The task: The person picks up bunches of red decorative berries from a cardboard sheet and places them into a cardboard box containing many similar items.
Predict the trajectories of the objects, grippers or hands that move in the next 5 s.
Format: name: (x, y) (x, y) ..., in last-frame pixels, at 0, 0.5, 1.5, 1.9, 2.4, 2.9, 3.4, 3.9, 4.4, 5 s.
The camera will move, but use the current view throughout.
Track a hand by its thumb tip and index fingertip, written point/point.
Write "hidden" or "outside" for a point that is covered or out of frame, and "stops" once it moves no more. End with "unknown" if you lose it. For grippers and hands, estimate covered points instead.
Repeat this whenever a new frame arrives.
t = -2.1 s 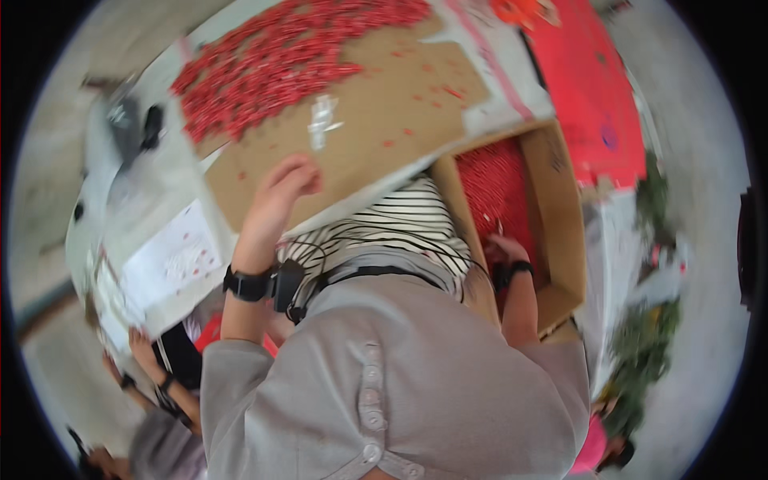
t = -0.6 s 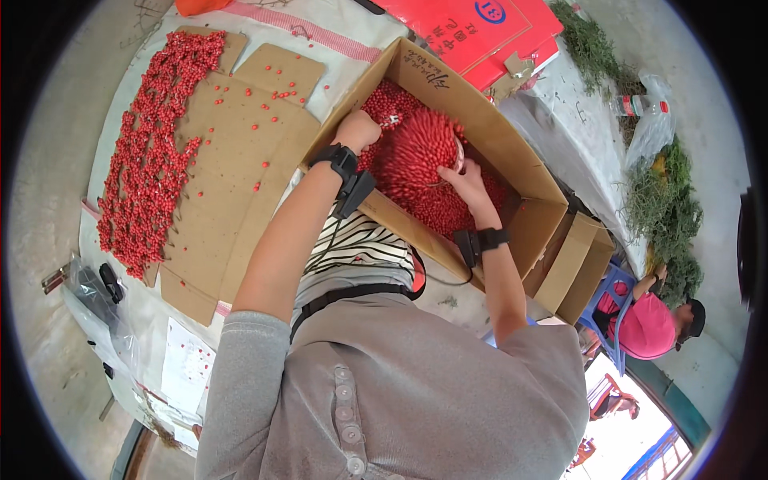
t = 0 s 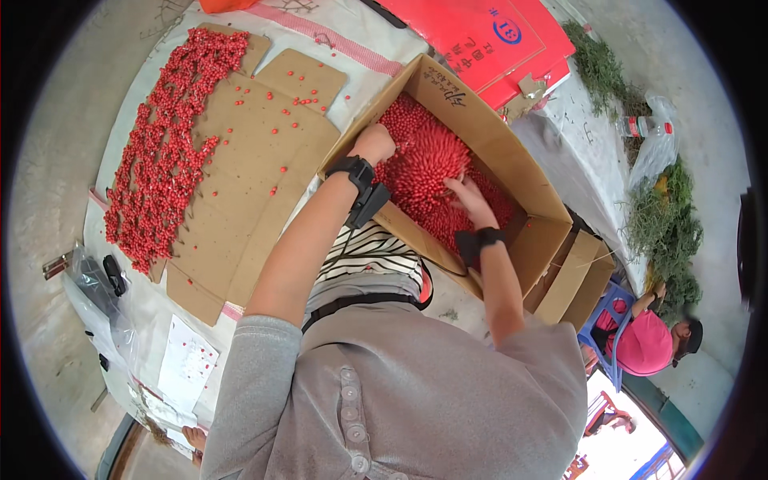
small white bowl with red stains: (451, 175) (449, 189) (458, 158) (450, 188) (450, 146) (453, 185) (458, 197) (454, 196) (450, 193) (438, 156)
artificial berry sprig: (406, 142) (406, 144) (407, 142) (407, 141) (409, 141) (412, 140) (205, 116) (199, 142) stops
left hand: (384, 151)/(379, 153) (392, 154)/(385, 154) (381, 149)/(382, 159) (393, 150)/(384, 158) (380, 149)/(371, 151) (397, 146)/(387, 149) (210, 153)/(212, 152) (212, 146)/(218, 147) (136, 212)/(136, 206) (190, 429)/(190, 424)
right hand: (443, 182)/(446, 185) (440, 189)/(441, 194) (450, 181)/(470, 163) (440, 196)/(458, 191) (441, 172)/(471, 147) (443, 203)/(464, 185) (446, 206)/(453, 209) (450, 206)/(458, 208) (444, 205)/(463, 195) (433, 173)/(451, 149)

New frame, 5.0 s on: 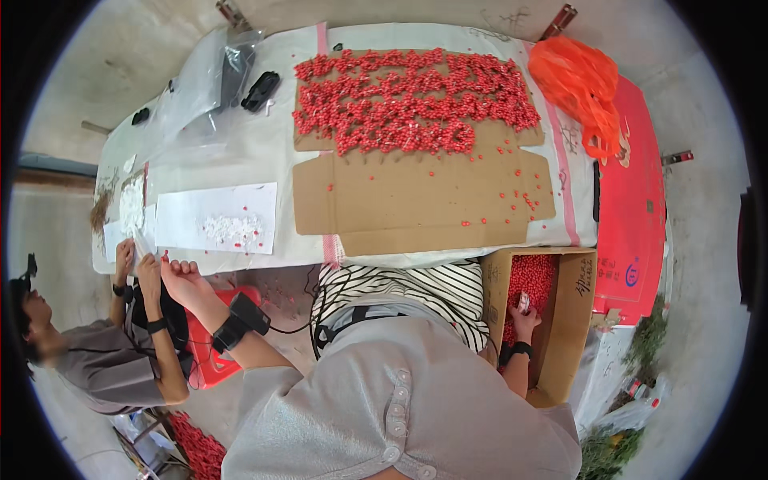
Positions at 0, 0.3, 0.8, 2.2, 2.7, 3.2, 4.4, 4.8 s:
left hand: (163, 260)/(169, 257) (175, 259)/(183, 263) (227, 238)/(235, 243) (210, 259)/(208, 251) (226, 223)/(230, 206) (208, 233)/(215, 226) (229, 239)/(233, 225) (221, 249)/(215, 237)
right hand: (511, 309)/(533, 306) (514, 309)/(522, 307) (511, 310)/(516, 311) (511, 317)/(518, 308) (504, 320)/(505, 317) stops

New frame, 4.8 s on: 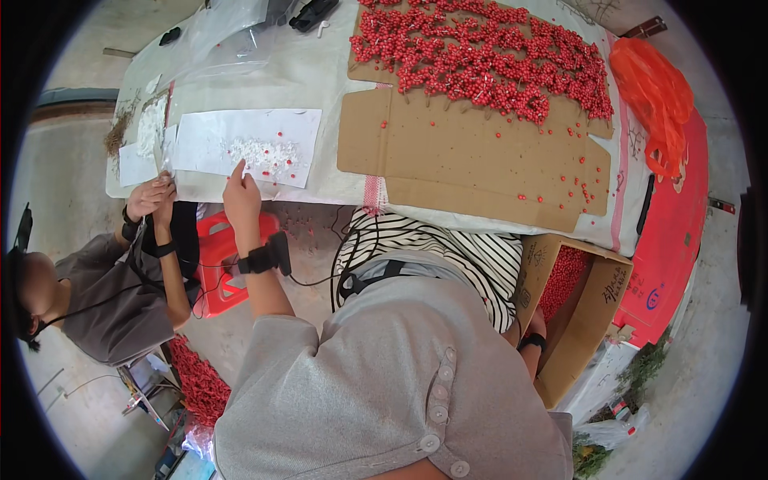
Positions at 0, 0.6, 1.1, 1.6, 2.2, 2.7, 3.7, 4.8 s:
small white bowl with red stains: hidden hidden hidden hidden (553, 309) (541, 307) (509, 310) (552, 309)
artificial berry sprig: hidden hidden (232, 166) (233, 164) (620, 288) (592, 288) (548, 288) hidden
left hand: (246, 175)/(242, 161) (234, 194)/(231, 191) (229, 184)/(224, 180) (228, 181)/(225, 180) (599, 282)/(590, 290) (552, 258)/(551, 252) stops
right hand: (525, 299)/(526, 300) (527, 293)/(530, 293) (526, 298)/(526, 292) (527, 297)/(527, 296) (549, 315)/(550, 321) (545, 306)/(537, 304) (514, 304)/(515, 307) (539, 309)/(566, 313)

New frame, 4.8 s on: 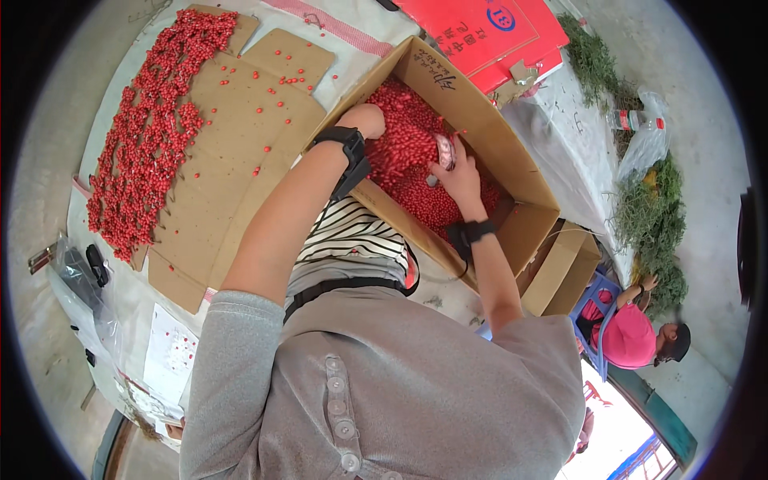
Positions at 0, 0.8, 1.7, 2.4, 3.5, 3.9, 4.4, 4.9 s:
small white bowl with red stains: (443, 154) (461, 154) (437, 143) (464, 176) (439, 181) (462, 164) (452, 146) (437, 187)
artificial berry sprig: hidden hidden hidden hidden (424, 131) (407, 134) (410, 126) (412, 117)
left hand: (370, 133)/(366, 133) (385, 131)/(373, 140) (383, 127)/(370, 138) (374, 130)/(373, 133) (402, 128)/(388, 134) (383, 131)/(382, 139) (385, 128)/(384, 138) (381, 119)/(384, 132)
right hand: (432, 170)/(459, 138) (456, 167)/(474, 138) (427, 165)/(453, 128) (459, 171)/(454, 159) (431, 183)/(448, 176) (468, 164)/(480, 148) (449, 163)/(475, 128) (430, 174)/(430, 176)

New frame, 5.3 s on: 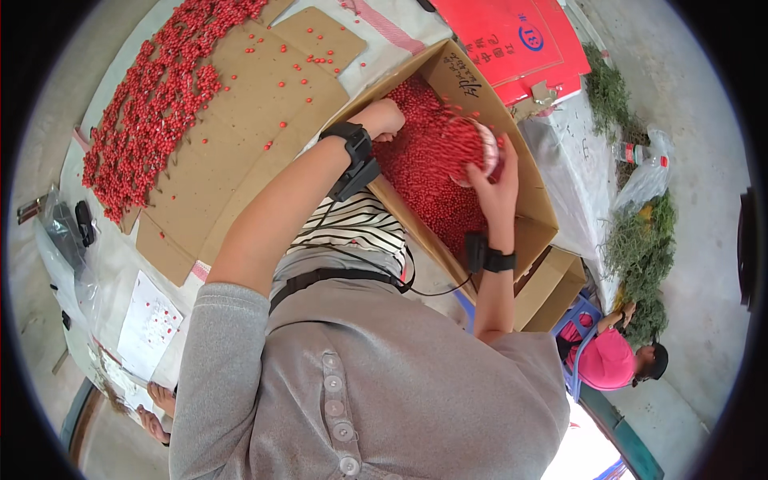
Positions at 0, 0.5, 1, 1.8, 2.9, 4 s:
small white bowl with red stains: (478, 152) (453, 174) (437, 194) (438, 194) hidden (453, 206)
artificial berry sprig: (424, 115) (426, 110) (258, 38) (221, 57) stops
artificial berry sprig: hidden hidden hidden hidden (168, 330) (447, 116)
left hand: (400, 121)/(394, 133) (413, 129)/(400, 132) (261, 73)/(259, 78) (243, 57)/(245, 65) (180, 347)/(178, 348) (436, 128)/(427, 135)
right hand: (475, 165)/(502, 139) (455, 174)/(480, 163) (432, 185)/(435, 187) (438, 185)/(440, 188) (439, 175)/(434, 179) (448, 196)/(455, 198)

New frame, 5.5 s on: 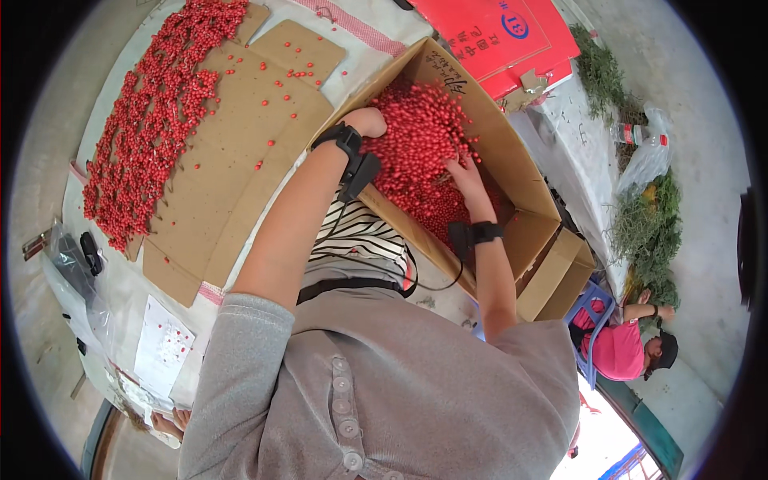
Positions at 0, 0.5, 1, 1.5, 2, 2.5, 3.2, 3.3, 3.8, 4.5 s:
small white bowl with red stains: (451, 168) (453, 168) (449, 183) (442, 190) (449, 184) (456, 159) (472, 154) (463, 147) (449, 195) (450, 143)
artificial berry sprig: hidden hidden (408, 117) (413, 139) (423, 150) (420, 143) (417, 133) (417, 132) (410, 111) (410, 113)
left hand: (380, 129)/(369, 129) (380, 134)/(374, 139) (385, 133)/(376, 140) (388, 140)/(382, 137) (392, 137)/(388, 139) (387, 137)/(381, 139) (394, 129)/(395, 132) (390, 130)/(390, 132) (388, 135)/(387, 135) (389, 142)/(380, 131)
right hand: (446, 159)/(454, 151) (444, 171)/(450, 154) (447, 180)/(448, 170) (436, 181)/(438, 182) (444, 179)/(454, 176) (450, 169)/(471, 150) (468, 164)/(485, 143) (453, 162)/(481, 138) (448, 185)/(439, 184) (443, 163)/(474, 133)

